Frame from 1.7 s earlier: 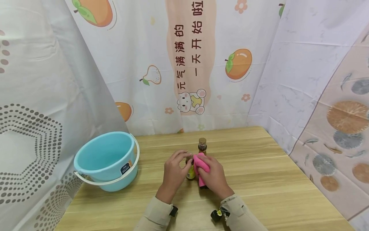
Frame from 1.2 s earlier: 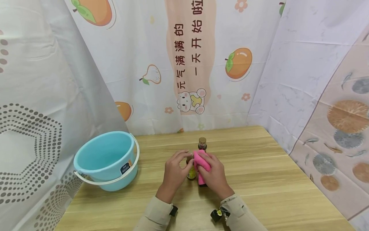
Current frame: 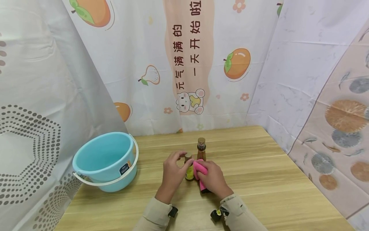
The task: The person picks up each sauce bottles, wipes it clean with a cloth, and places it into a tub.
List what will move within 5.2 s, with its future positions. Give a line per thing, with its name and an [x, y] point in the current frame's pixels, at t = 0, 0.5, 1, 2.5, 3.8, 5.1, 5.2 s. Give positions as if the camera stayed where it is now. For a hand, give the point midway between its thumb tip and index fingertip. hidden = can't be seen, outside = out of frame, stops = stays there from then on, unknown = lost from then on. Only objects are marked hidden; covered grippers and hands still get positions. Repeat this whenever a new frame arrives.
pink cloth with black edge: [200, 174] [200, 171] [201, 166] [200, 176] [199, 167] [200, 175] [200, 175]
right hand: [195, 169] [195, 166] [196, 161] [194, 172] [194, 163] [196, 173] [196, 173]

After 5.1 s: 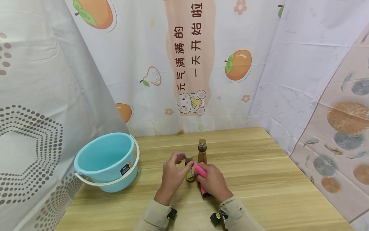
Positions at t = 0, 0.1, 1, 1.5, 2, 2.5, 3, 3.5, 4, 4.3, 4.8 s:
pink cloth with black edge: [201, 176] [201, 176] [201, 168] [201, 168] [201, 175] [201, 177] [200, 174] [201, 167] [201, 170] [202, 174] [201, 177]
right hand: [196, 174] [196, 174] [196, 164] [197, 163] [197, 172] [195, 174] [196, 171] [196, 163] [196, 165] [197, 170] [196, 173]

